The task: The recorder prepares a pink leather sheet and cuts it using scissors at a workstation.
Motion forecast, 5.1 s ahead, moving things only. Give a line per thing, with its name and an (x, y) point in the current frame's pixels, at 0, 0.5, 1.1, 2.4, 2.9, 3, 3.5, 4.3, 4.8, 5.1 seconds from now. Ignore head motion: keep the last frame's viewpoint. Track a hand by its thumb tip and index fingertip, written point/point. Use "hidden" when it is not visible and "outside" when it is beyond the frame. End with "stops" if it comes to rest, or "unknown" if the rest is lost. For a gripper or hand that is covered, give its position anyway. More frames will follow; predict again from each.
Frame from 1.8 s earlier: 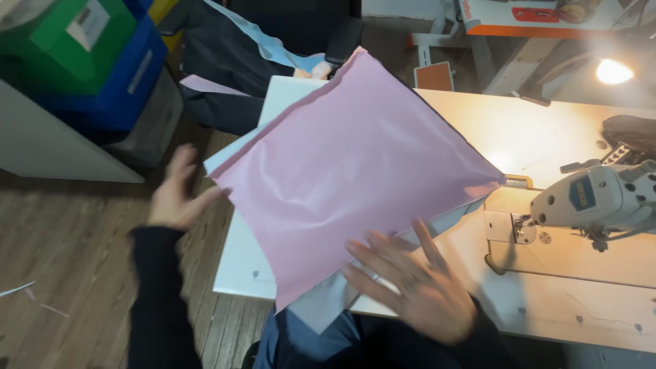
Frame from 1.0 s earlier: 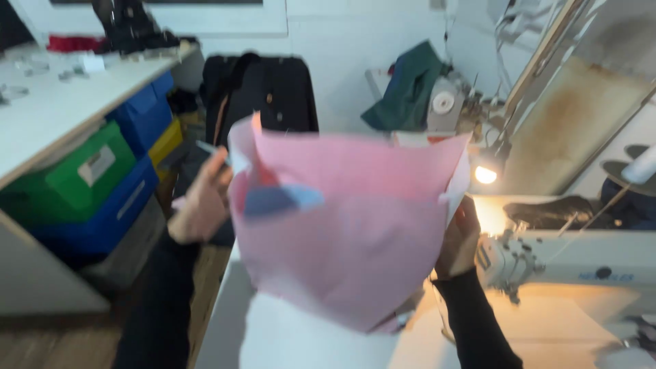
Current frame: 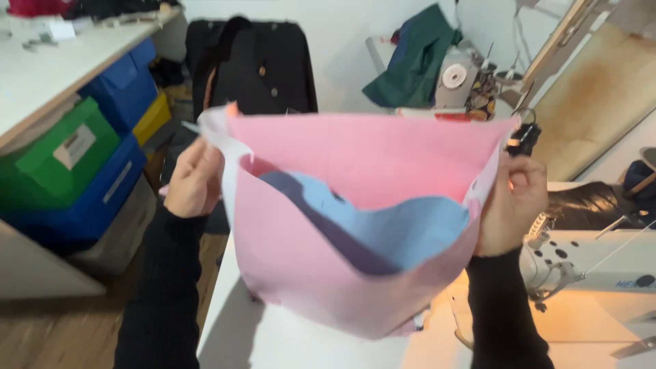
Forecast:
pink leather bag with white side panels: (354, 220) (375, 280) (349, 254) (292, 264) (329, 271) (391, 263) outside (344, 291) outside (339, 329)
left hand: (216, 148)/(229, 123) (203, 333)/(236, 244) (183, 196)/(171, 200) (139, 221)/(140, 195) unknown
right hand: (505, 158)/(503, 177) outside/(517, 261) (532, 226)/(554, 222) (587, 301)/(629, 236) outside/(470, 348) (456, 368)/(460, 344) outside outside outside/(398, 350) (411, 329)/(442, 310)

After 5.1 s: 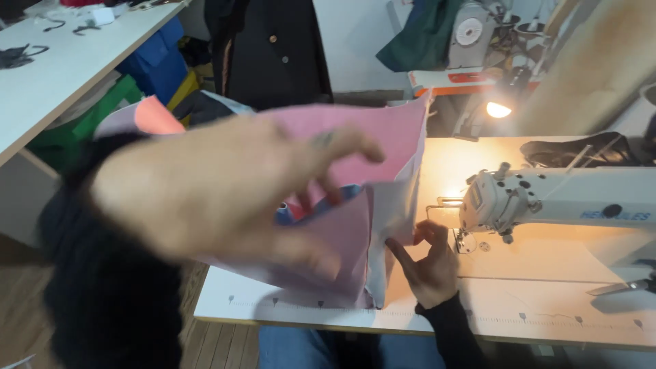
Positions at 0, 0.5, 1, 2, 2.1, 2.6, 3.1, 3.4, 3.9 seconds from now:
pink leather bag with white side panels: (297, 210) (329, 214) (307, 189) (314, 213) (309, 221) (313, 203) (311, 207) (313, 210) (307, 210)
left hand: (334, 257)/(373, 160) (368, 226)/(417, 169) (358, 191)/(373, 164) (418, 113)/(394, 94) (423, 120)/(414, 108) (408, 106)/(421, 90) (423, 120)/(422, 110) (423, 120)/(422, 113) (394, 192)/(424, 133)
right hand: (390, 241)/(419, 224) (384, 308)/(414, 290) (404, 285)/(405, 273) (367, 240)/(437, 197) (367, 239)/(433, 202) (415, 255)/(426, 235) (425, 211)/(441, 192) (437, 211)/(448, 181) (434, 190)/(459, 175)

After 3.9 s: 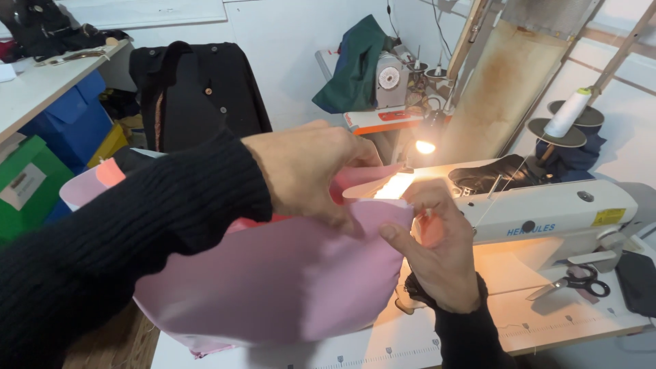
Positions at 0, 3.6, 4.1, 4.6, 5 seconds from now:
pink leather bag with white side panels: (272, 261) (281, 215) (312, 209) (331, 204) (308, 221)
left hand: (352, 235)/(370, 180) (223, 305)/(204, 284) (195, 260)/(193, 219) (237, 257)/(226, 257) (246, 299)/(232, 304)

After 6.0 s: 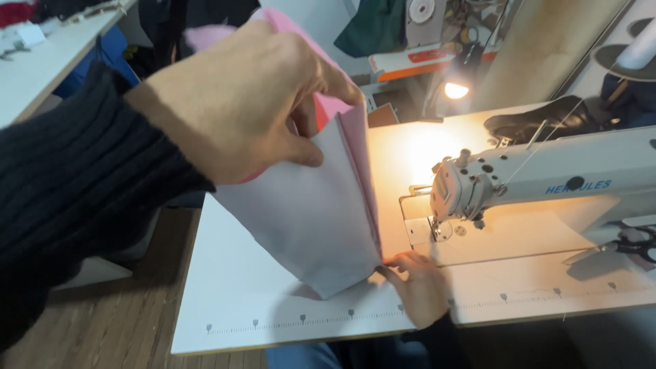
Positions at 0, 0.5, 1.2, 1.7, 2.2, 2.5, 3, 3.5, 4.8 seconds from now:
pink leather bag with white side panels: (302, 184) (334, 161) (333, 166) (338, 178) (329, 136) (333, 171) (334, 174) (325, 174) (296, 157)
left hand: (303, 153)/(343, 101) (362, 124)/(389, 86) (390, 136)/(423, 53) (332, 142)/(367, 70) (291, 167)/(347, 157) (299, 187)/(319, 172) (329, 187)/(328, 162) (321, 176)/(322, 146) (349, 236)/(324, 234)
right hand: (379, 271)/(387, 266) (392, 208)/(404, 186) (394, 143)/(417, 122) (399, 172)/(399, 171) (415, 149)/(413, 131) (390, 146)/(405, 130) (402, 162)/(421, 150) (371, 139)/(399, 142) (337, 141)/(360, 154)

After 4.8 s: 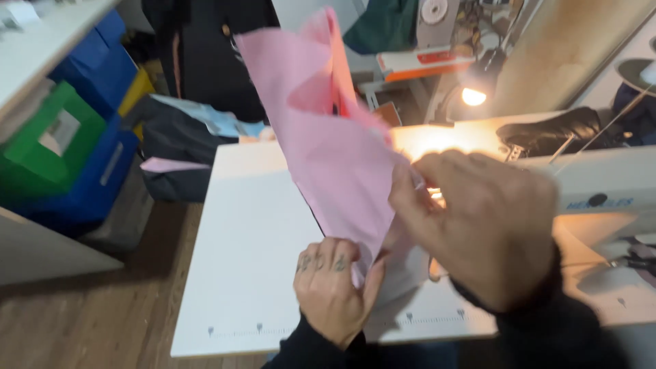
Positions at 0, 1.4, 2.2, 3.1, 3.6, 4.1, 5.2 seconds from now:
pink leather bag with white side panels: (338, 174) (225, 170) (240, 181) (196, 201) (229, 184) (222, 184) (241, 209)
left hand: (380, 260)/(355, 257) (275, 275)/(227, 247) (270, 293)/(254, 296) (124, 205)/(63, 170) (173, 196)/(173, 186) (208, 220)/(158, 186) (99, 234)/(88, 228)
right hand: (401, 167)/(426, 185) (256, 244)/(217, 213) (253, 217)/(231, 220) (179, 198)/(158, 190) (171, 178)/(155, 161) (159, 164)/(133, 145) (362, 47)/outside

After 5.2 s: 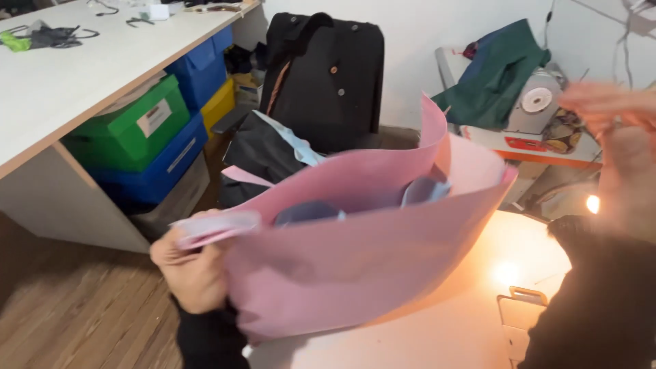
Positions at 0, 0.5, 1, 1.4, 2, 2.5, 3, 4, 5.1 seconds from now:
pink leather bag with white side panels: (354, 251) (308, 267) (333, 277) (368, 287) (413, 294) (409, 278) (340, 160) (344, 276) (373, 260)
left hand: (227, 231)/(219, 222) (214, 248)/(208, 240) (197, 265)/(189, 256) (229, 220)/(215, 212) (264, 244)/(251, 200) (278, 201)/(275, 186) (326, 110)/(328, 91) (430, 239)/(440, 231) (324, 358)/(379, 366)
right hand: (592, 167)/(591, 119) outside/(476, 258) (520, 365)/(526, 318) (537, 326)/(560, 316) (532, 332)/(553, 335) (553, 241)/(555, 218) (447, 253)/(459, 213) outside outside/(418, 356)

